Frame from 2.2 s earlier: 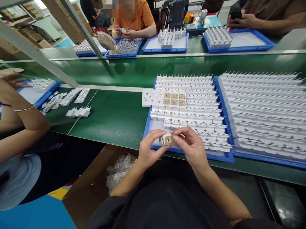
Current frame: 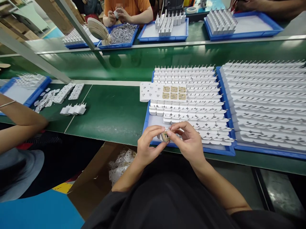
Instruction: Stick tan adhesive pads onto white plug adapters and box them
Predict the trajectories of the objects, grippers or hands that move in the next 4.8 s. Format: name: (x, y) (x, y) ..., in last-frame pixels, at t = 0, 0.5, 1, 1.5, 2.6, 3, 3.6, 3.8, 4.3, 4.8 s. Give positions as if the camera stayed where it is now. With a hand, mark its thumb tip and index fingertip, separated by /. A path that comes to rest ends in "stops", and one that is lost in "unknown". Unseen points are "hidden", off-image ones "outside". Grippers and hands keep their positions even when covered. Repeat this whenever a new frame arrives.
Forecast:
white plug adapter: (164, 136) (163, 135) (162, 135) (162, 135) (159, 136) (157, 137) (105, 121) (91, 114) (79, 107) (82, 108)
tan adhesive pad: (165, 137) (163, 137) (163, 137) (163, 138) (161, 137) (160, 138) (127, 156) hidden hidden hidden
left hand: (167, 140)/(166, 130) (165, 140)/(160, 129) (166, 141)/(159, 131) (167, 140)/(161, 136) (164, 139)/(159, 134) (161, 140)/(157, 137) (110, 121)/(105, 115) (96, 114)/(90, 111) (85, 110)/(77, 107) (145, 109)/(143, 100)
right hand: (168, 132)/(172, 131) (165, 133)/(164, 128) (166, 130)/(162, 130) (164, 134)/(163, 133) (167, 130)/(164, 129) (164, 130)/(162, 131) (128, 162)/(126, 164) (121, 175)/(122, 171) (144, 160)/(137, 161) (161, 135)/(152, 131)

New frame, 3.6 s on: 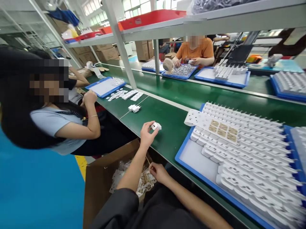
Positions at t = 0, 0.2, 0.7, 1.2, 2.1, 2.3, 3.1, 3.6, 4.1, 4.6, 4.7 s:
white plug adapter: (156, 127) (144, 117) (138, 109) stops
white sheet of tan pads: (212, 126) (212, 126) (212, 126) (212, 126) (209, 140) (210, 142) (219, 139) (223, 135) (231, 115) (218, 130) (218, 132)
tan adhesive pad: hidden hidden hidden hidden hidden hidden hidden hidden (257, 166) (250, 163) (249, 162)
left hand: (157, 128)/(155, 122) (145, 118)/(143, 114) (139, 112)/(135, 108) (190, 133)/(189, 124) (197, 143)/(194, 130) (195, 143)/(191, 130) (220, 155)/(215, 142) (219, 152)/(216, 144) (224, 120)/(218, 107) (213, 134)/(214, 124) (210, 137)/(210, 132)
right hand: (149, 172)/(147, 173) (139, 181)/(140, 178) (163, 181)/(156, 177) (207, 164)/(198, 156) (224, 152)/(223, 139) (219, 150)/(217, 141) (224, 154)/(224, 151) (226, 153)/(227, 152) (255, 168)/(260, 170) (250, 165)/(252, 164) (248, 165)/(250, 164)

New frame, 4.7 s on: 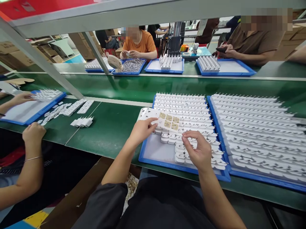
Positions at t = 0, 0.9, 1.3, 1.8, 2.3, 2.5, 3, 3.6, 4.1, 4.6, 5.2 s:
white sheet of tan pads: (160, 120) (143, 117) stops
white plug adapter: (165, 138) (160, 147) (161, 149) (163, 148) (162, 149) (162, 149) (161, 149) (160, 149) stops
tan adhesive pad: (183, 136) (164, 154) (164, 159) (168, 152) (164, 149) (164, 150) (164, 150) (163, 151) stops
left hand: (159, 125)/(160, 120) (156, 149)/(158, 139) (166, 157)/(158, 147) (164, 155)/(161, 142) (165, 155)/(162, 143) (165, 155)/(162, 144) (165, 155)/(162, 144) (164, 154)/(162, 144) (163, 152)/(160, 145) (163, 151)/(158, 147) (163, 151)/(157, 148)
right hand: (184, 138)/(184, 137) (171, 150)/(171, 150) (168, 151)/(169, 152) (172, 146)/(173, 143) (170, 145)/(170, 144) (169, 145)/(170, 144) (170, 145)/(170, 144) (166, 146)/(168, 145) (163, 145)/(165, 141) (159, 147)/(161, 144) (161, 147)/(161, 145)

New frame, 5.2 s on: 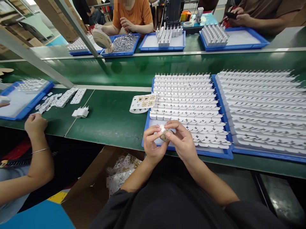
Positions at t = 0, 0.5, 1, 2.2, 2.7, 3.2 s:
white sheet of tan pads: (143, 103) (143, 103) (143, 103) (143, 103) (143, 107) (137, 130)
white plug adapter: (164, 134) (163, 136) (151, 137) (77, 111) stops
tan adhesive pad: (166, 136) (165, 138) (157, 136) hidden hidden hidden
left hand: (168, 136)/(161, 134) (167, 137)/(161, 137) (162, 138)/(154, 131) (119, 98)/(117, 96) (133, 99)/(133, 102) (140, 108)/(139, 111)
right hand: (166, 133)/(166, 130) (168, 133)/(165, 132) (161, 134)/(157, 134) (137, 165)/(132, 165) (144, 130)/(134, 126) (149, 113)/(141, 113)

